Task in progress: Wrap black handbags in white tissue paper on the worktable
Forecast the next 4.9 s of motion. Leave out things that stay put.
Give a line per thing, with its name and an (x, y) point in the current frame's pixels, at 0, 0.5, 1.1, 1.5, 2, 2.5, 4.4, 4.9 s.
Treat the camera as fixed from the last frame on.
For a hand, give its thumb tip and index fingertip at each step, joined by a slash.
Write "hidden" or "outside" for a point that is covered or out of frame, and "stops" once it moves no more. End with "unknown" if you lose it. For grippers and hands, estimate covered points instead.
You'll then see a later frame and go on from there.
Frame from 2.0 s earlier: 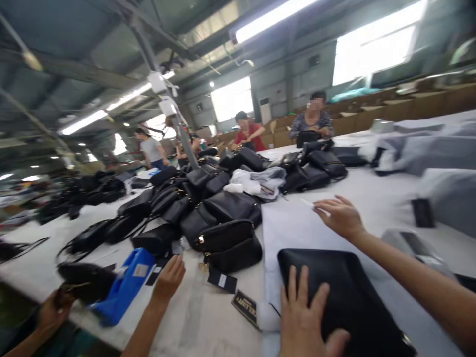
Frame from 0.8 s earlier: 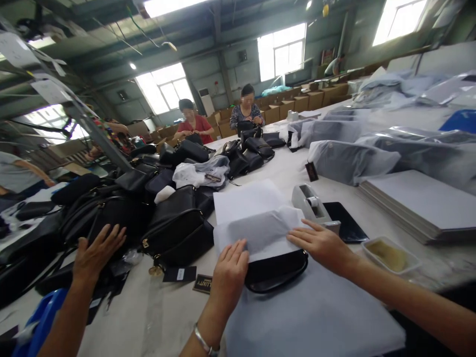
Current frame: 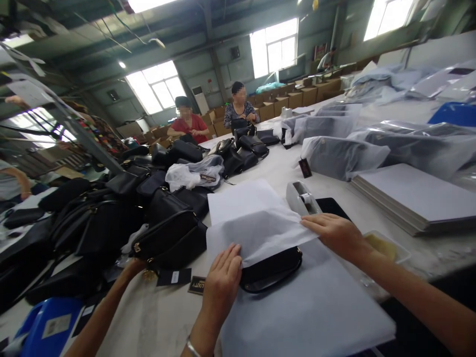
white tissue paper sheet: (259, 236) (261, 238) (258, 240) (262, 240) (262, 246) (258, 242) (255, 246) (261, 244)
left hand: (237, 265)/(243, 263) (239, 268)/(244, 264) (265, 276)/(265, 253) (264, 276)/(265, 255) (268, 276)/(262, 250) (271, 279)/(266, 257) (233, 260)/(224, 240) (251, 250)/(251, 251)
right hand: (315, 227)/(302, 222) (324, 237)/(311, 222) (289, 274)/(276, 263) (310, 335)/(301, 315) (292, 290)/(293, 294) (273, 249)/(277, 251) (277, 242)/(277, 241) (293, 232)/(297, 230)

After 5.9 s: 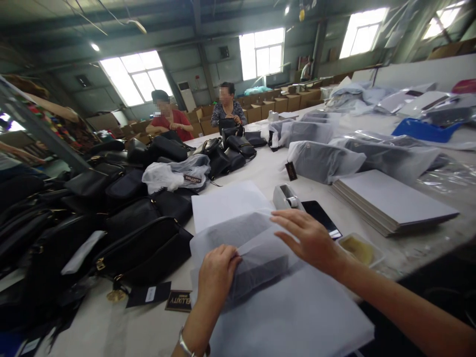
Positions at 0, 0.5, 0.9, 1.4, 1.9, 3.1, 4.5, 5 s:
black handbag: (247, 258) (247, 257) (247, 253) (249, 250) (248, 253) (240, 254) (241, 248) (240, 250)
white tissue paper sheet: (245, 253) (246, 252) (246, 248) (247, 247) (247, 251) (239, 252) (239, 246) (238, 247)
left hand: (237, 256)/(237, 259) (236, 255)/(238, 255) (235, 248)/(234, 246) (240, 253)/(244, 244) (259, 269)/(260, 250) (254, 268)/(259, 250) (248, 266)/(259, 252) unknown
right hand: (279, 229)/(271, 217) (258, 235)/(259, 235) (258, 234)/(262, 234) (259, 235)/(263, 235) (287, 217)/(285, 210) (318, 234)/(317, 241) (261, 228)/(267, 219) (308, 212)/(308, 216)

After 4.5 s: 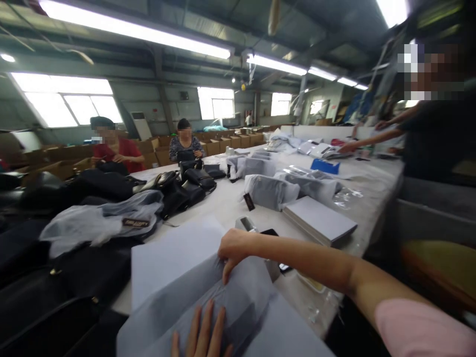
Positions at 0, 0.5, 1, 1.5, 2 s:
black handbag: (202, 312) (201, 315) (199, 319) (198, 322) (196, 326)
white tissue paper sheet: (199, 309) (198, 312) (197, 315) (196, 318) (194, 320)
right hand: (225, 275)/(232, 261) (269, 244)/(270, 248) (272, 248)/(271, 251) (282, 272)/(283, 277) (211, 333)/(220, 328)

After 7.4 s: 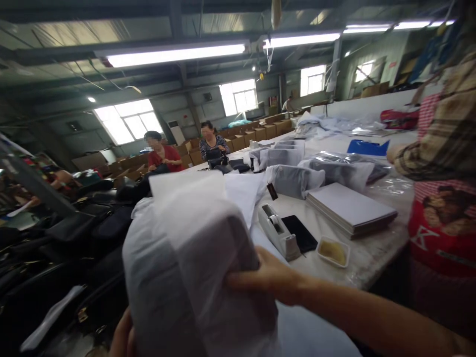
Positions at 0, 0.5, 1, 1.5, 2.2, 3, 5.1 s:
black handbag: (201, 283) (284, 157) (277, 183) (245, 157) stops
white tissue paper sheet: (199, 268) (284, 156) (277, 182) (244, 156) stops
stack of white tissue sheets: (242, 196) (242, 196) (242, 196) (221, 207) (216, 211) (216, 205) (222, 197)
right hand: (233, 284)/(219, 262) (286, 162)/(289, 156) (277, 182)/(272, 173) (244, 226)/(245, 234) (232, 238)/(232, 249) (228, 237)/(224, 240) (225, 223)/(221, 224)

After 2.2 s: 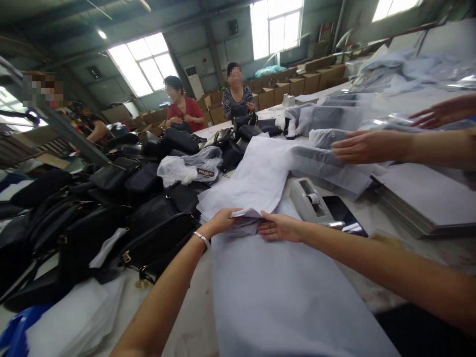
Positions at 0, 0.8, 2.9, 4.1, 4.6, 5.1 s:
stack of white tissue sheets: (251, 183) (252, 178) (259, 170) (263, 164) (266, 155) (270, 155)
left hand: (240, 218)/(245, 218) (238, 204)/(236, 212) (227, 202)/(237, 180) (227, 185)/(236, 168) (236, 159)/(241, 149) (238, 162)/(244, 153)
right hand: (261, 211)/(258, 222) (255, 209)/(251, 212) (253, 195)/(249, 195) unknown

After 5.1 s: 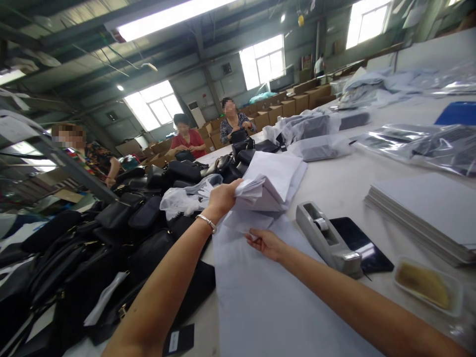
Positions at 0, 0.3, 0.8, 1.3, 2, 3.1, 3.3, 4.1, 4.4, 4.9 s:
stack of white tissue sheets: (269, 181) (268, 195) (262, 203) (268, 175) (263, 176) (261, 172) (262, 172) (263, 176) (263, 182) (263, 188)
left hand: (237, 193)/(242, 182) (235, 220)/(244, 204) (235, 238)/(245, 221) (232, 181)/(235, 173) (231, 176)/(235, 171) (230, 167)/(230, 162) (230, 169)/(231, 165) (229, 177)/(233, 173) (230, 191)/(234, 188) (230, 201)/(235, 197)
right hand: (249, 229)/(250, 229) (249, 233)/(244, 230) (255, 225)/(245, 227) (264, 216)/(261, 215) (257, 222)/(256, 225) (253, 215)/(256, 223) (249, 226)/(254, 218) (248, 221)/(248, 222) (244, 234)/(243, 233) (233, 238)/(234, 234)

